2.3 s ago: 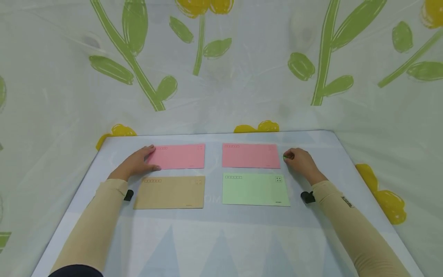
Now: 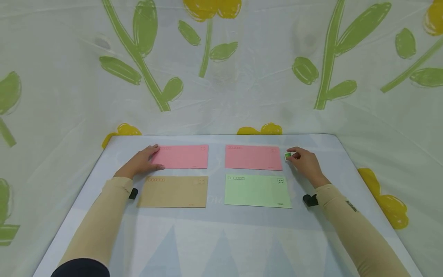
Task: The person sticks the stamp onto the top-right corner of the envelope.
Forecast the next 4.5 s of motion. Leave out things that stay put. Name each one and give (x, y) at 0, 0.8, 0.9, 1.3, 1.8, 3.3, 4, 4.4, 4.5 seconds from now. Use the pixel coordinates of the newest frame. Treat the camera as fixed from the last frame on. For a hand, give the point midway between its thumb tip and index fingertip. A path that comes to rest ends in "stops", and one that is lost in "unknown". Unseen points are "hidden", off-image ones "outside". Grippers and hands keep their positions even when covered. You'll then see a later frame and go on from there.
small green postage stamp: (288, 155) (284, 153) (283, 152) (278, 151) (269, 149) (245, 149) (235, 149) (229, 149) (228, 149)
right hand: (288, 155) (284, 152) (282, 152) (277, 151) (268, 148) (243, 149) (233, 150) (228, 149) (227, 149)

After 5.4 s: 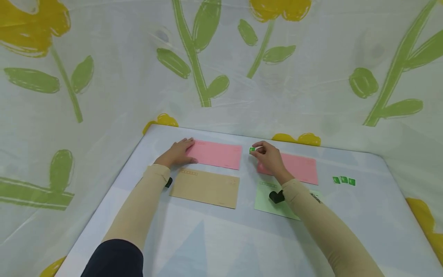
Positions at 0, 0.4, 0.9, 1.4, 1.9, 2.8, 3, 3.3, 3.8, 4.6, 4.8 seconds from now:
small green postage stamp: (252, 150) (247, 150) (240, 147) (235, 146) (232, 147) stops
right hand: (251, 151) (245, 150) (238, 148) (234, 147) (231, 147) (230, 149) stops

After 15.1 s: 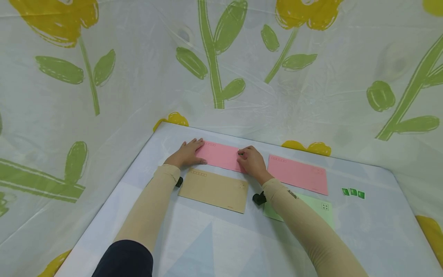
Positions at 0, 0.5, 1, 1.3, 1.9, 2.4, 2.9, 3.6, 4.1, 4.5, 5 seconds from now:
left hand: (204, 152) (204, 152) (204, 152) (204, 153) (208, 154) (218, 155) (228, 156) (247, 160) (261, 162) (270, 164) (276, 166)
right hand: (236, 157) (238, 156) (241, 155) (242, 155) (247, 154) (258, 156) (272, 158) (294, 163) (311, 167) (325, 170) (336, 174)

